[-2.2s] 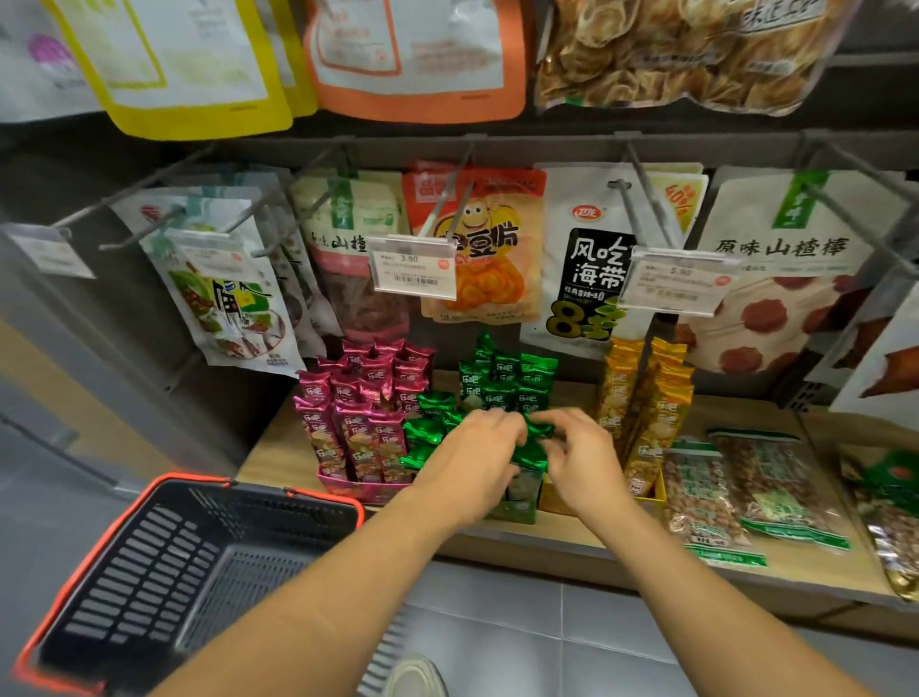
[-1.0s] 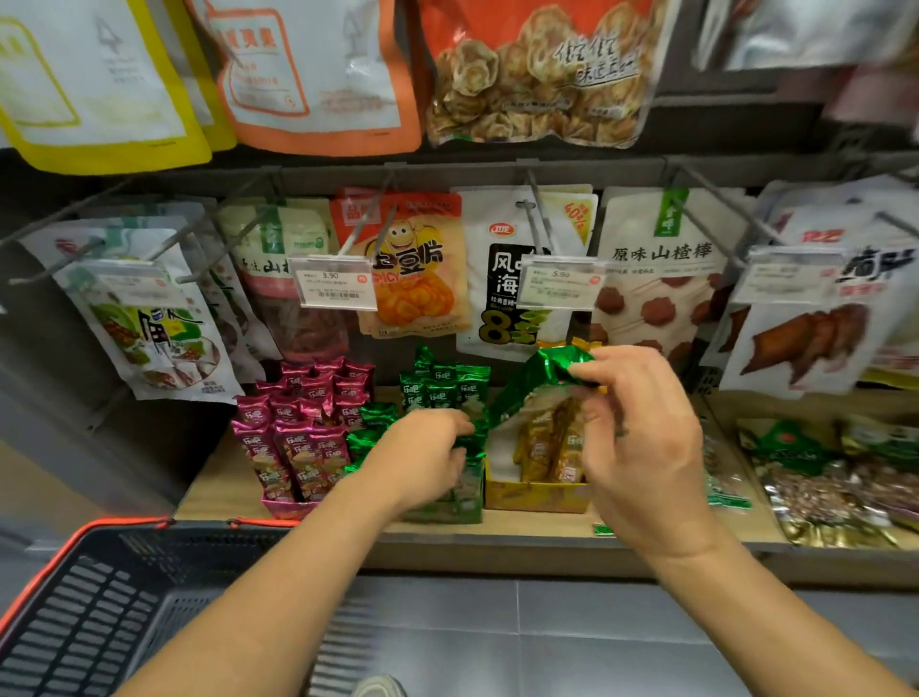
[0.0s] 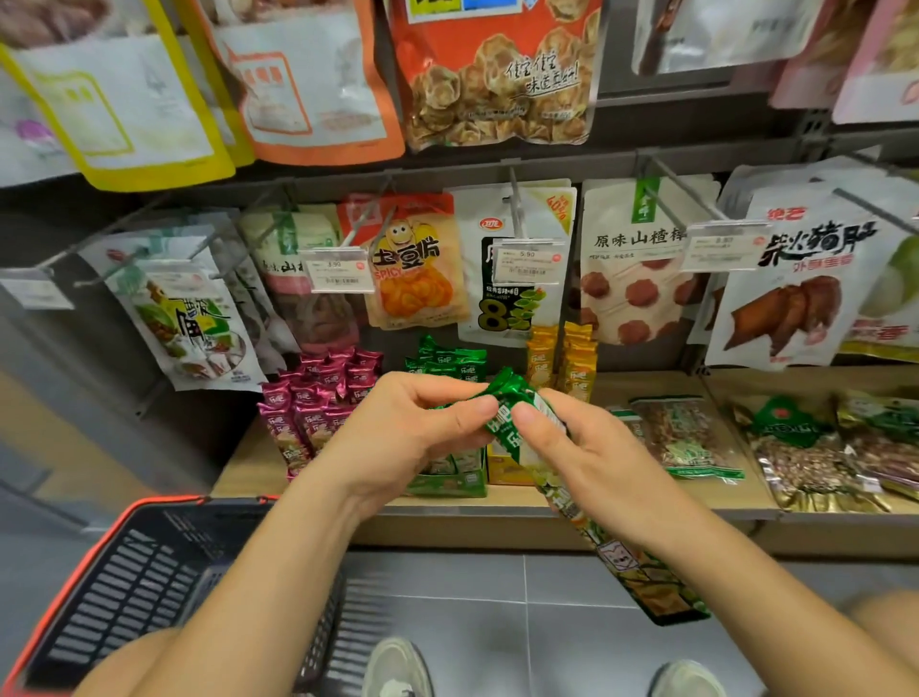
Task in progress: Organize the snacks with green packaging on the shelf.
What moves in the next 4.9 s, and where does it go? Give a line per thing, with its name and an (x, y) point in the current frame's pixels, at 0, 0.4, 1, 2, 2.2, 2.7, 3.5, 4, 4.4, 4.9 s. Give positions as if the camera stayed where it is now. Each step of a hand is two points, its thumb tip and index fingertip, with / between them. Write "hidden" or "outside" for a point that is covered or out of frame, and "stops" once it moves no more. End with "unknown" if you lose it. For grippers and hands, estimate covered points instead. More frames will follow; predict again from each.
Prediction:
long green snack packet: (592, 510) (564, 499) (566, 474) (582, 516) (576, 524) (539, 479) (484, 448) (476, 445) (492, 442) (425, 397)
left hand: (497, 408)/(514, 393) (472, 374)/(492, 378) (512, 396)/(508, 375) (476, 388)/(476, 401) (463, 367)/(464, 390) (435, 345)/(431, 382) (416, 342)/(418, 347) (477, 380)/(479, 383) (502, 395)/(492, 396) (405, 348)/(407, 360)
right hand: (514, 407)/(508, 444) (518, 392)/(501, 438) (507, 421)/(527, 428) (512, 421)/(504, 456) (492, 481)/(478, 391) (539, 455)/(494, 415) (504, 459)/(484, 482) (495, 457)/(479, 490) (489, 436)/(498, 477) (505, 476)/(498, 441)

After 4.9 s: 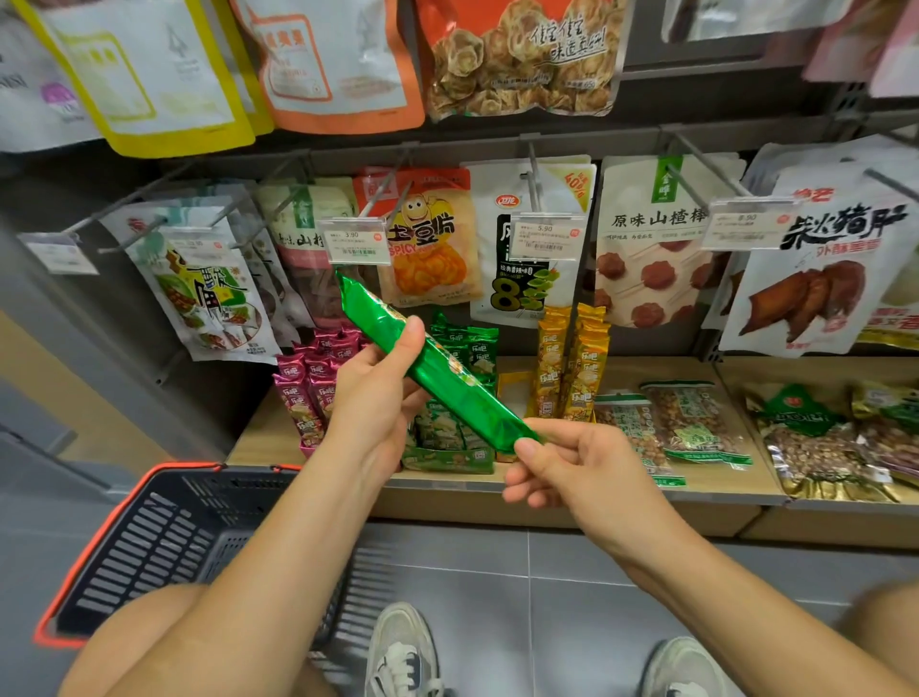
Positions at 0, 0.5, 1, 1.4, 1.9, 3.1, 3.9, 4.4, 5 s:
long green snack packet: (438, 369) (449, 394) (473, 413) (496, 408) (566, 465) (478, 382) hidden hidden hidden
long green snack packet: (482, 352) (482, 352) (482, 352) (482, 352) (482, 352) (482, 352) (487, 347) (568, 357) (568, 455)
left hand: (420, 321)/(421, 333) (429, 355)/(425, 345) (409, 322)/(411, 351) (431, 331)/(446, 319) (537, 445)/(565, 411) (474, 414)/(477, 364) (495, 393)/(479, 369) (490, 365)/(496, 358) (562, 352)/(551, 355)
right hand: (515, 448)/(509, 415) (549, 446)/(518, 434) (537, 483)/(539, 438) (546, 473)/(559, 437) (544, 449)/(527, 396) (495, 385)/(479, 364) (482, 350)/(483, 336) (575, 326)/(581, 303) (559, 392)/(574, 369)

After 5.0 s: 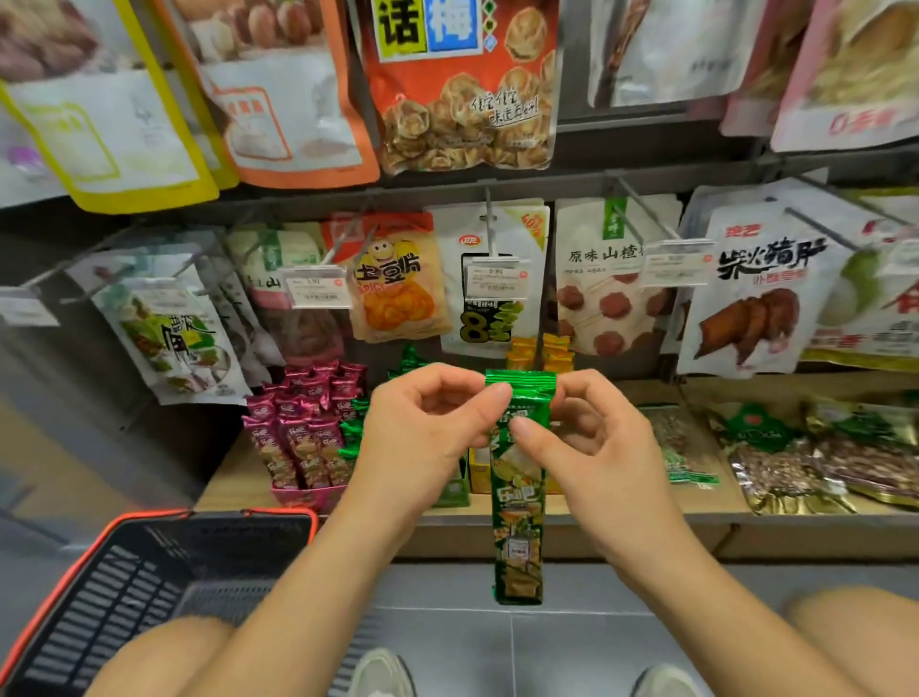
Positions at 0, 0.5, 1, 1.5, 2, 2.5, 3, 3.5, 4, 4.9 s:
long green snack packet: (518, 489) (539, 488) (536, 504) (521, 441) (497, 449) (485, 470) (495, 469) (546, 468) (610, 426) (481, 457)
left hand: (509, 389)/(501, 393) (478, 405)/(481, 383) (471, 388)/(481, 389) (495, 393)/(496, 392) (439, 358)/(438, 401) (434, 369)/(433, 371) (495, 419)/(507, 423) (570, 489)/(556, 475) (554, 508)/(548, 458) (459, 379)/(461, 455)
right hand: (510, 427)/(525, 404) (510, 421)/(511, 395) (487, 445)/(474, 402) (492, 455)/(501, 418) (476, 481)/(478, 386) (499, 455)/(470, 462) (502, 446)/(501, 390) (575, 367)/(543, 396) (676, 351)/(638, 374) (499, 451)/(508, 479)

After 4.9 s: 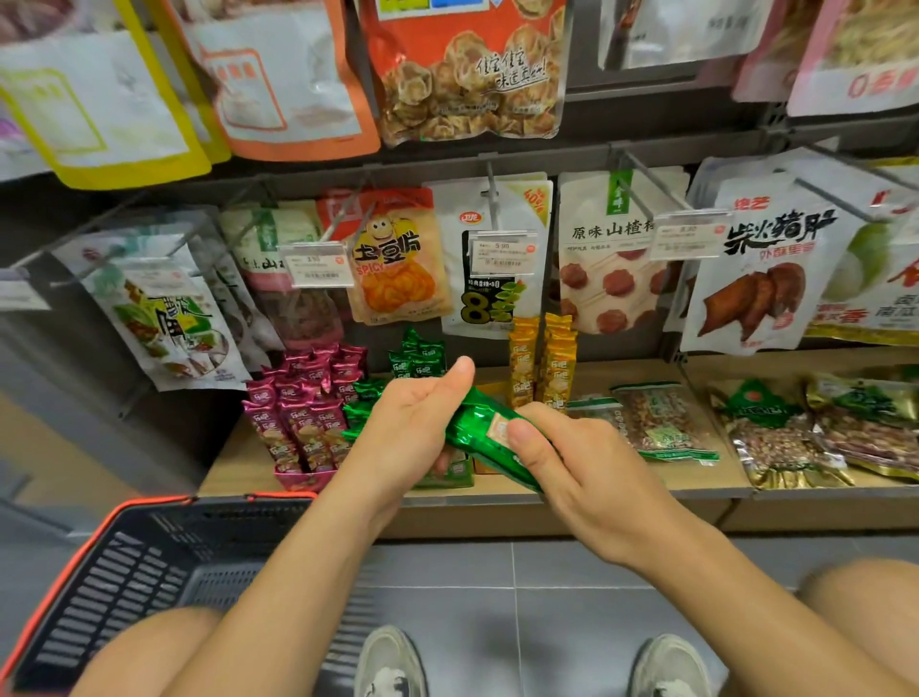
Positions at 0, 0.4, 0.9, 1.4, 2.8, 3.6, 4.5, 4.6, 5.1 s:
long green snack packet: (491, 435) (501, 430) (466, 431) (484, 441) (496, 421) (479, 355) (452, 374) stops
left hand: (468, 357)/(470, 433) (488, 383)/(498, 402) (360, 325)/(399, 332) (422, 388)/(416, 425) (421, 493)/(415, 487) (467, 422)/(458, 383) (452, 429)/(449, 370) (456, 427)/(451, 366) (420, 416)/(422, 389)
right hand: (511, 428)/(519, 456) (527, 416)/(535, 452) (514, 442)/(495, 488) (542, 405)/(550, 437) (517, 398)/(518, 365) (492, 347)/(495, 324) (447, 369)/(443, 360) (451, 367)/(458, 341) (439, 407)/(444, 384)

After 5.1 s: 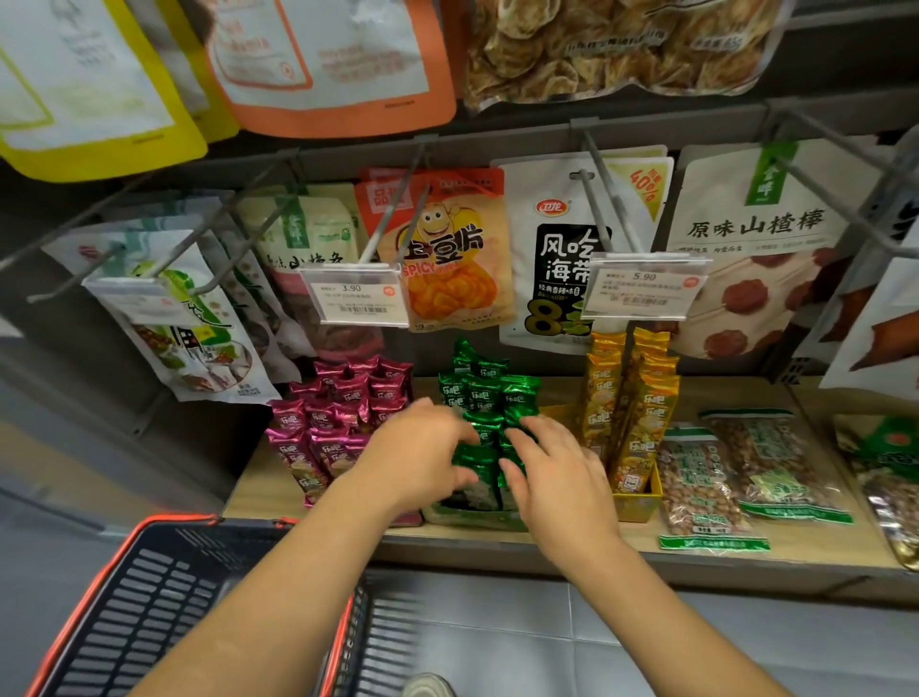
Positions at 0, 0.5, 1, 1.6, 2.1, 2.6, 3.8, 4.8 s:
long green snack packet: (475, 471) (461, 519) outside (577, 661) (482, 688) outside (250, 570) (243, 544)
left hand: (480, 467)/(480, 428) (476, 445)/(454, 449) (479, 451)/(439, 464) (449, 437)/(438, 460) (306, 502)/(292, 543) (197, 531)/(202, 529) (39, 460)/(72, 465) (155, 438)/(160, 432)
right hand: (503, 456)/(507, 422) (506, 457)/(507, 408) (524, 529)/(454, 628) (461, 580)/(456, 516) (353, 611)/(371, 576) (271, 635)/(290, 574) outside/(295, 614) (368, 597)/(362, 572)

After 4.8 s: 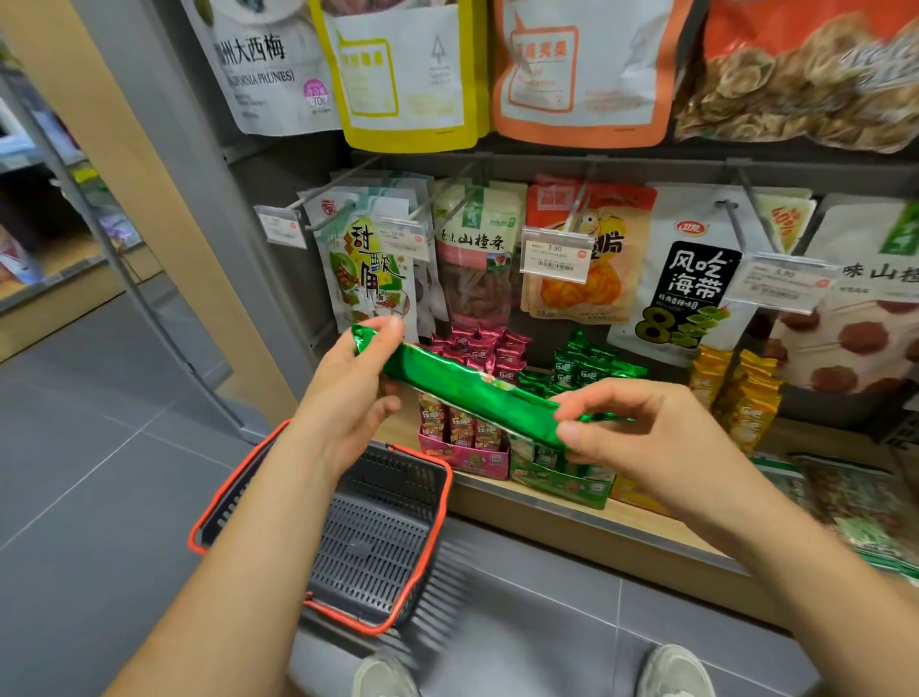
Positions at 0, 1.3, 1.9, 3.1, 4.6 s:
long green snack packet: (467, 391) (539, 427) (582, 436) (577, 438) hidden
long green snack packet: hidden hidden hidden (604, 364) (594, 446)
left hand: (404, 323)/(406, 320) (531, 403)/(539, 364) (577, 435)/(596, 398) (560, 404)/(570, 370) (476, 334)/(481, 343)
right hand: (552, 434)/(551, 419) (622, 446)/(611, 437) (616, 434)/(609, 397) (619, 342)/(610, 333) (571, 385)/(556, 445)

